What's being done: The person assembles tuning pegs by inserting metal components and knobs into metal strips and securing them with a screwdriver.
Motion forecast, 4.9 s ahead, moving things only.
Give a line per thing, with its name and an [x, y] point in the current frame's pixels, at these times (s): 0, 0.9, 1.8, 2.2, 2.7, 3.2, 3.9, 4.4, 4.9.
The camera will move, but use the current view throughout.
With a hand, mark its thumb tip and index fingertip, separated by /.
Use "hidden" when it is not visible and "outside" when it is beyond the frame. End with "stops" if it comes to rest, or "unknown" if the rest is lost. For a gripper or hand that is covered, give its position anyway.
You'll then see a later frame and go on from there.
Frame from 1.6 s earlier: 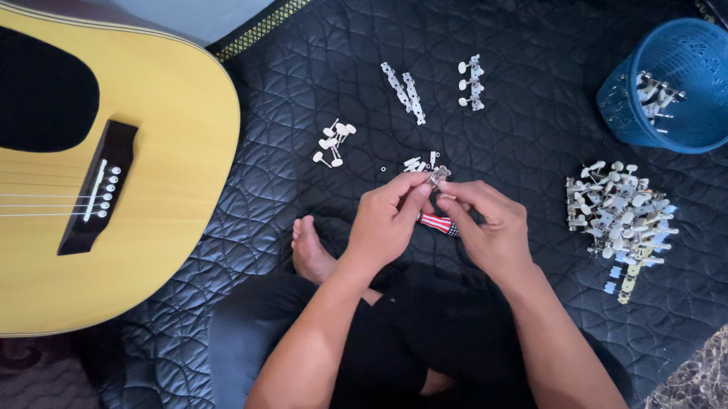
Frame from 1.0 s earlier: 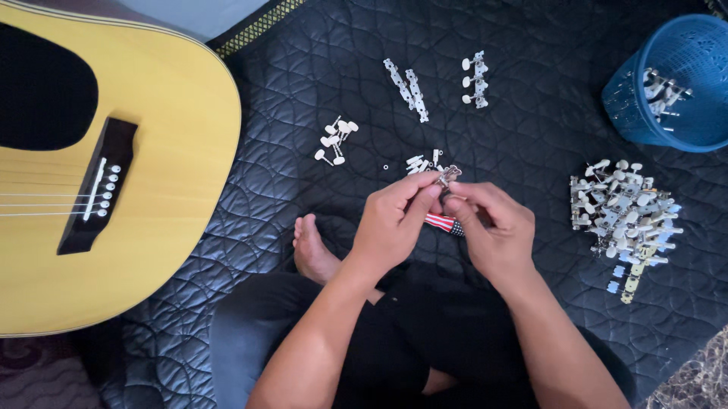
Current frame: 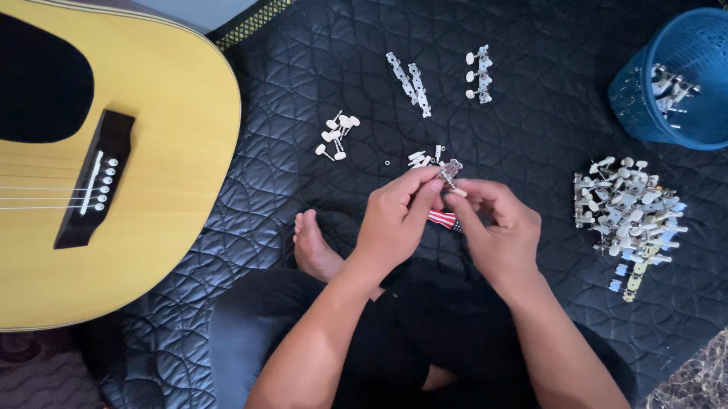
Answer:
metal tuner mounting strip: [449, 172] [454, 173] [320, 120] [290, 123] [332, 117] [457, 181] [466, 191] [459, 172] [458, 177]
white tuning knob with shaft: [457, 190] [456, 192] [419, 146] [366, 121] [371, 126] [379, 134] stops
white tuning knob with shaft: [354, 122] [354, 122] [354, 122] [354, 122] [367, 129] [479, 206] [464, 203] [470, 199] [477, 191]
left hand: [439, 182]/[449, 175] [443, 183]/[457, 172] [329, 139]/[344, 136] [294, 144]/[297, 119] [330, 139]/[337, 126] [432, 192]/[445, 182] [443, 203]/[458, 193] [440, 186]/[452, 189] [444, 196]/[460, 161]
right hand: [450, 194]/[461, 178] [453, 200]/[455, 186] [430, 160]/[431, 146] [366, 129]/[365, 106] [375, 143]/[374, 139] [493, 214]/[496, 199] [466, 215]/[461, 205] [469, 209]/[465, 183] [478, 196]/[479, 171]

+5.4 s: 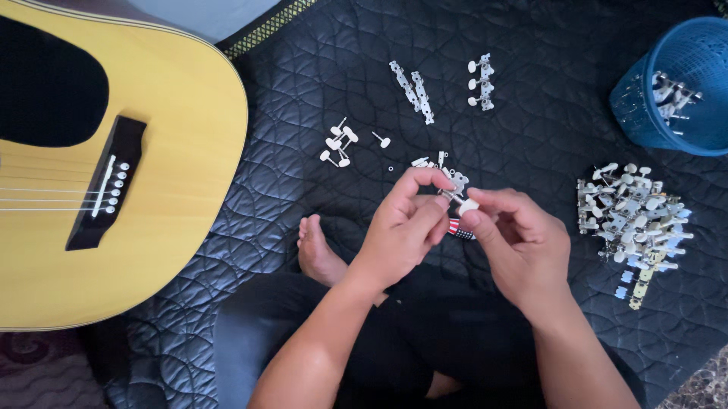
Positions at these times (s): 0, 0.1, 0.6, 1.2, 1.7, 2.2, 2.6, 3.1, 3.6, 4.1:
metal tuner mounting strip: [455, 184] [454, 185] [449, 183] [465, 201] [443, 239] [383, 180] [363, 158] [365, 164] [371, 163] [391, 157]
white tuning knob with shaft: [466, 206] [463, 207] [459, 205] [478, 210] [457, 237] [403, 191] [385, 171] [387, 178] [393, 178] [410, 160]
white tuner string post: hidden hidden hidden hidden [454, 190] [454, 190] [454, 190] [454, 190] [454, 187] [466, 176]
left hand: [442, 203]/[452, 188] [440, 204]/[450, 189] [435, 203]/[445, 191] [459, 211]/[463, 205] [454, 232]/[429, 237] [392, 186]/[393, 214] [365, 163]/[380, 200] [373, 170]/[378, 209] [375, 169]/[385, 203] [381, 167]/[402, 178]
right hand: [466, 214]/[471, 192] [462, 217]/[467, 195] [464, 212]/[465, 192] [474, 216]/[473, 200] [452, 248]/[456, 233] [472, 190]/[470, 173] [443, 194]/[444, 177] [446, 194]/[450, 175] [454, 192]/[457, 180] [468, 183]/[471, 175]

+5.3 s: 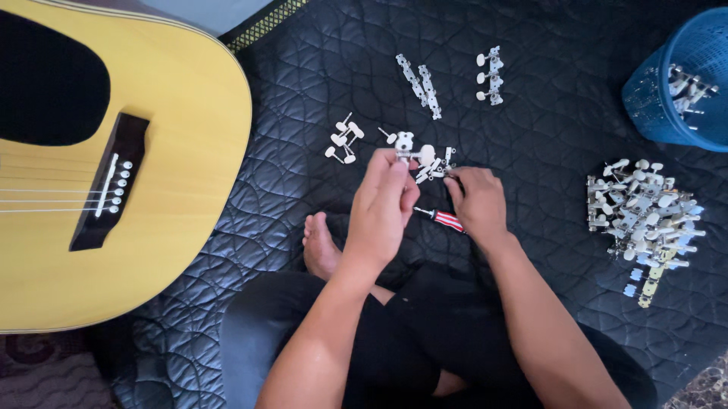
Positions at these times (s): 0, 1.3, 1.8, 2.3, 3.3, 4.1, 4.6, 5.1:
metal tuner mounting strip: [404, 147] [461, 176] [458, 178] [448, 172] [464, 192] [448, 182] [430, 168] [437, 173]
white tuning knob with shaft: [424, 155] [475, 198] [472, 201] [462, 191] [466, 210] [459, 192] [443, 176] [450, 182]
left hand: [399, 166]/[416, 172] [449, 191]/[464, 143] [448, 191]/[468, 164] [434, 182]/[453, 158] [456, 204]/[478, 178] [435, 196]/[457, 169] [418, 180]/[434, 150] [426, 184]/[441, 154]
right hand: [446, 182]/[451, 174] [474, 175]/[466, 164] [477, 172]/[465, 163] [452, 199]/[454, 180] [463, 199]/[467, 160] [480, 163]/[470, 147] [452, 193]/[451, 189] [458, 183]/[461, 176]

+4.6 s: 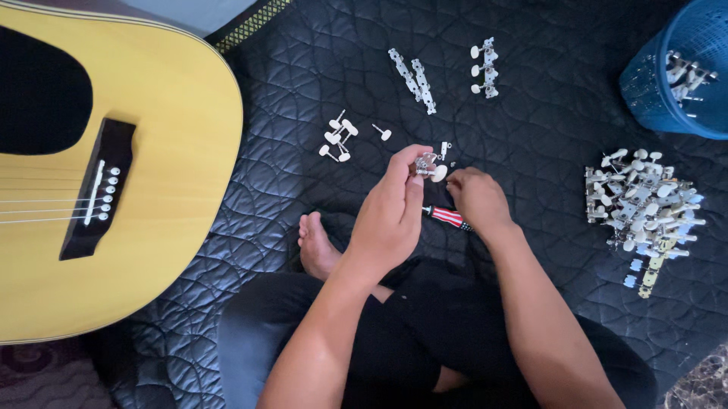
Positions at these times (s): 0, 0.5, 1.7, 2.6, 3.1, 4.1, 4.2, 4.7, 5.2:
metal tuner mounting strip: [424, 165] [432, 170] [456, 189] [453, 187] [439, 178] [420, 164] [419, 164] [429, 169] [434, 174]
white tuning knob with shaft: [438, 173] [445, 178] hidden hidden [453, 190] [435, 174] [435, 174] [441, 179] [445, 182]
small metal gear: [450, 182] [452, 172] [458, 189] [456, 185] [438, 178] [418, 163] [418, 163] [428, 169] [433, 174]
tiny metal screw: hidden hidden hidden hidden hidden hidden [452, 165] [452, 165] [438, 177]
left hand: [412, 178]/[428, 146] [421, 182]/[435, 151] [448, 200]/[470, 168] [447, 196]/[473, 165] [431, 190]/[453, 160] [410, 177]/[429, 147] [410, 177]/[429, 148] [419, 182]/[435, 152] [426, 185]/[442, 153]
right hand: [450, 188]/[449, 183] [454, 179]/[456, 172] [450, 202]/[451, 163] [448, 198]/[456, 154] [492, 153]/[471, 126] [449, 178]/[450, 175] [454, 168]/[454, 164] [452, 172]/[456, 170] [444, 181]/[438, 185]

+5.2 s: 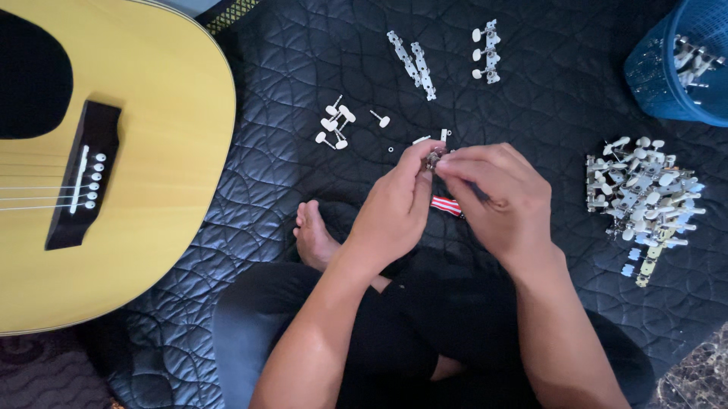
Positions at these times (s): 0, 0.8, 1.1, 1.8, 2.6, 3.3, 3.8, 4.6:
metal tuner mounting strip: [433, 160] [436, 161] [436, 159] [435, 160] [449, 168] stops
small metal gear: [432, 160] [435, 162] [435, 159] [434, 160] [449, 168] stops
tiny metal screw: [438, 164] [470, 149] [472, 148] [437, 168] hidden hidden hidden hidden
left hand: [425, 172]/[442, 138] [427, 175]/[446, 143] [426, 173]/[445, 140] [427, 175]/[446, 142] [441, 181]/[461, 150] [440, 182]/[459, 154] [444, 183]/[464, 153] [443, 184]/[465, 155]
right hand: [444, 168]/[438, 171] [474, 150]/[467, 144] [478, 150]/[474, 144] [446, 172]/[441, 171] [448, 177]/[457, 171] [452, 177]/[460, 149] [453, 178]/[458, 151] [454, 183]/[454, 153]

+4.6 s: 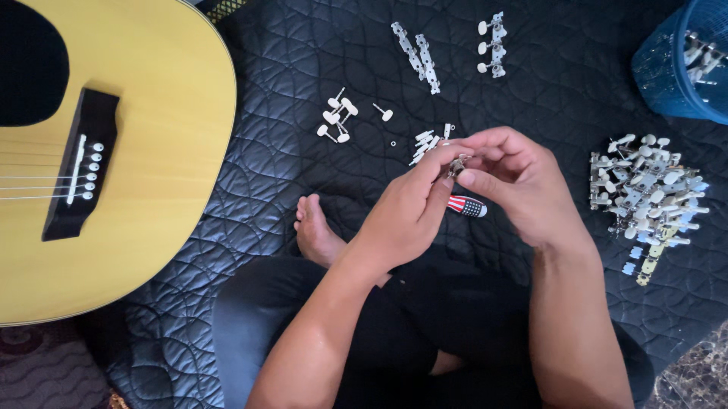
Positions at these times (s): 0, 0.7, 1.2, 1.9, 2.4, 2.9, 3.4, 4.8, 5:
left hand: [448, 179]/[472, 149] [448, 177]/[468, 150] [449, 176]/[468, 149] [446, 174]/[463, 147] [442, 170]/[459, 137] [445, 178]/[462, 144] [447, 175]/[463, 143] [448, 182]/[466, 149] [451, 182]/[468, 148]
right hand: [460, 178]/[461, 148] [458, 175]/[455, 145] [454, 178]/[457, 140] [457, 172]/[454, 135] [454, 160]/[460, 162] [470, 160]/[460, 165] [466, 164]/[464, 166] [473, 168]/[468, 172] [474, 167]/[471, 172]

